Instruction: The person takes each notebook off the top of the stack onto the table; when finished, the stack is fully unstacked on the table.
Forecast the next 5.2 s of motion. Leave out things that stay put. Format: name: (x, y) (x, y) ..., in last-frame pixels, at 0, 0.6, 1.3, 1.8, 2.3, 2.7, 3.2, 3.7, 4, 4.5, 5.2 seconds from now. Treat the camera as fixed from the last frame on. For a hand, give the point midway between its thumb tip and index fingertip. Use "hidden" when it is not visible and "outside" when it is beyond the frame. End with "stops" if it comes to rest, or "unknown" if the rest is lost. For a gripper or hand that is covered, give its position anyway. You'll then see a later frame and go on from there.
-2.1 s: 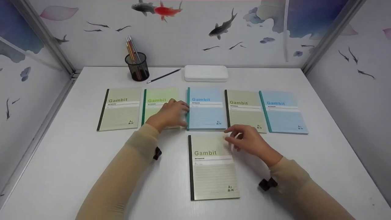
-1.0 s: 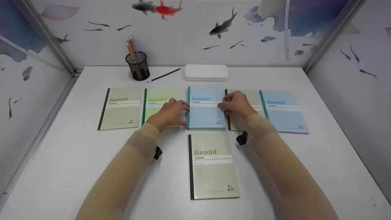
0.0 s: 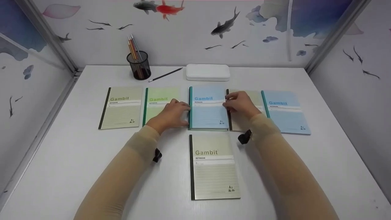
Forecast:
blue Gambit notebook: (209, 107) (213, 107) (238, 123) (256, 139) (264, 159) (262, 163) stops
right hand: (227, 102) (232, 101) (259, 116) (275, 132) (281, 147) (279, 155) (280, 159) (270, 146) (251, 135) (230, 119) (224, 112)

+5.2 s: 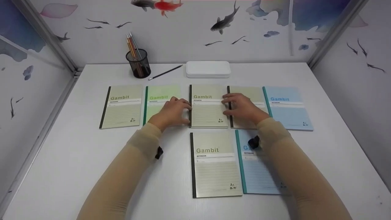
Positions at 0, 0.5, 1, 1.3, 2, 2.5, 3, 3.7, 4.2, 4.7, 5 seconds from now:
beige Gambit notebook: (208, 106) (208, 106) (208, 106) (208, 105) (209, 104) (209, 103) (207, 103) (188, 108) (167, 136) (160, 157) (162, 159)
left hand: (194, 116) (193, 110) (196, 109) (196, 108) (194, 102) (195, 100) (193, 100) (172, 107) (150, 134) (145, 153) (147, 156)

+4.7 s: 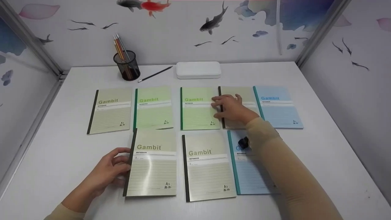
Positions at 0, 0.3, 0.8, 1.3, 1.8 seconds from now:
left hand: (135, 158) (138, 161) (141, 163) (142, 165) (144, 161)

